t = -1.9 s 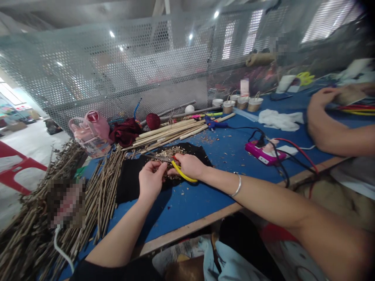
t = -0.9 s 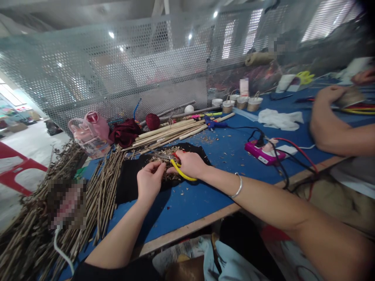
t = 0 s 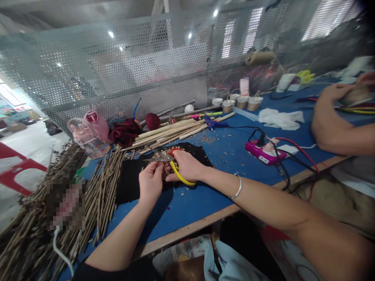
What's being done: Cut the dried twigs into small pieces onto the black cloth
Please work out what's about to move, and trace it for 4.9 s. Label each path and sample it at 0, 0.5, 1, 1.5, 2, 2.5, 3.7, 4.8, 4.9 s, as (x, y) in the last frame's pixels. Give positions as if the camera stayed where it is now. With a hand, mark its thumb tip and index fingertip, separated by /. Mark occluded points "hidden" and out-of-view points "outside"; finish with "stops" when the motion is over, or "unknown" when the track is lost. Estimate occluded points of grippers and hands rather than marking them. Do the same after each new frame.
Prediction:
scissors with yellow and red handles: (171, 160) (171, 160) (171, 160) (173, 154) (167, 151) (170, 159) (173, 157) (173, 161) (173, 161)
left hand: (165, 162)/(167, 160) (164, 163)/(168, 163) (162, 161)/(163, 161) (158, 158)/(159, 161) (158, 158)/(159, 160) (165, 162)/(163, 165) (159, 158)/(161, 163) (169, 164)/(174, 167) (169, 164)/(175, 168)
right hand: (167, 179)/(171, 159) (166, 175)/(175, 160) (166, 173)/(173, 159) (169, 163)/(179, 159) (165, 168)/(167, 149) (169, 181)/(170, 154) (169, 173)/(176, 160) (170, 180)/(174, 157) (170, 182)/(173, 157)

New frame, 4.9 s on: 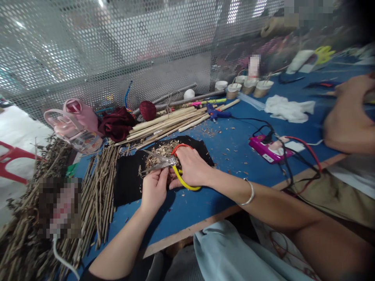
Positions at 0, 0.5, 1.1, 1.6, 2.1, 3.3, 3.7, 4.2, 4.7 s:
left hand: (170, 168)/(175, 171) (166, 170)/(170, 171) (166, 167)/(171, 167) (165, 168)/(172, 171) (167, 168)/(172, 168) (167, 167)/(169, 172) (170, 169)/(172, 175) (165, 166)/(168, 168) (168, 168)/(172, 170)
right hand: (171, 185)/(173, 157) (167, 182)/(176, 164) (169, 173)/(180, 167) (170, 184)/(175, 162) (170, 184)/(174, 162) (169, 175)/(179, 168) (170, 174)/(181, 168) (171, 177)/(179, 161) (170, 184)/(174, 163)

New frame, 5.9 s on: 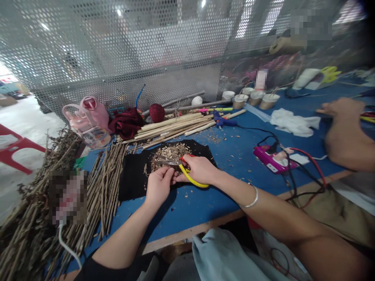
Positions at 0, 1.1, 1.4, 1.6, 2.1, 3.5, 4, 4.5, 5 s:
scissors with yellow and red handles: (179, 164) (183, 160) (183, 160) (184, 160) (177, 153) (173, 157) (175, 158) stops
short dried twig piece: (169, 167) (161, 164) (163, 162) (161, 158) (159, 153) (162, 160) (164, 161) (162, 159) (161, 157)
left hand: (176, 168)/(178, 175) (167, 163)/(168, 159) (168, 163)/(169, 161) (165, 160)/(166, 157) (164, 154)/(167, 155) (167, 161)/(171, 162) (168, 162)/(172, 162) (167, 161)/(170, 160) (166, 159)/(168, 154)
right hand: (176, 180)/(184, 166) (177, 172)/(187, 166) (177, 171)/(186, 166) (178, 170)/(186, 164) (174, 169)/(179, 153) (167, 173)/(177, 157) (169, 173)/(178, 158) (169, 170)/(180, 157) (170, 169)/(178, 158)

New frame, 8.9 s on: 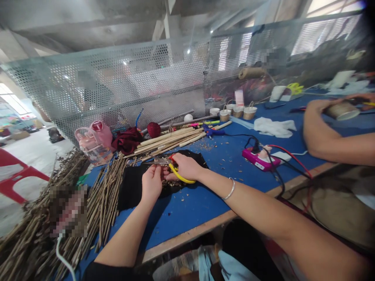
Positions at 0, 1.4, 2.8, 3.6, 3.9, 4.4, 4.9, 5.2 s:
scissors with yellow and red handles: (170, 164) (169, 164) (173, 159) (187, 146) (200, 136) (194, 142) stops
pile of twig clippings: (166, 173) (166, 173) (166, 173) (166, 173) (166, 173) (173, 171) stops
left hand: (161, 165)/(165, 167) (161, 165)/(165, 172) (162, 167)/(168, 175) (156, 168)/(156, 165) (144, 177)/(147, 176) (183, 157)/(181, 155) (171, 164)/(175, 164) (172, 160)/(175, 160)
right hand: (167, 179)/(172, 163) (165, 176)/(173, 166) (169, 167)/(176, 164) (176, 153)/(181, 153) (187, 139)/(193, 140) (186, 147)/(191, 148) stops

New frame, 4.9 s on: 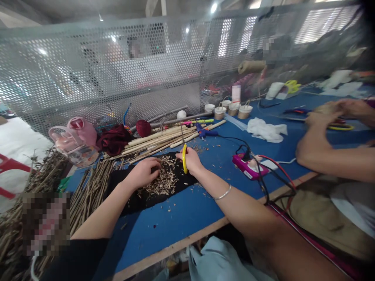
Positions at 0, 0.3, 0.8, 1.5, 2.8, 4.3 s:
scissors with yellow and red handles: (184, 148) (183, 147) (185, 147) (184, 146) (185, 147) (174, 156)
pile of twig clippings: (162, 176) (162, 176) (154, 172) (159, 175) (158, 180) (152, 176)
left hand: (159, 171)/(163, 171) (160, 168)/(164, 166) (172, 178)/(176, 179) (156, 166)/(156, 168) (171, 158)/(176, 158) (139, 177)/(136, 179)
right hand: (177, 154)/(181, 153) (177, 154)/(181, 153) (178, 154)/(181, 153) (177, 154)/(180, 153) (178, 154)/(179, 152) (165, 163)/(170, 160)

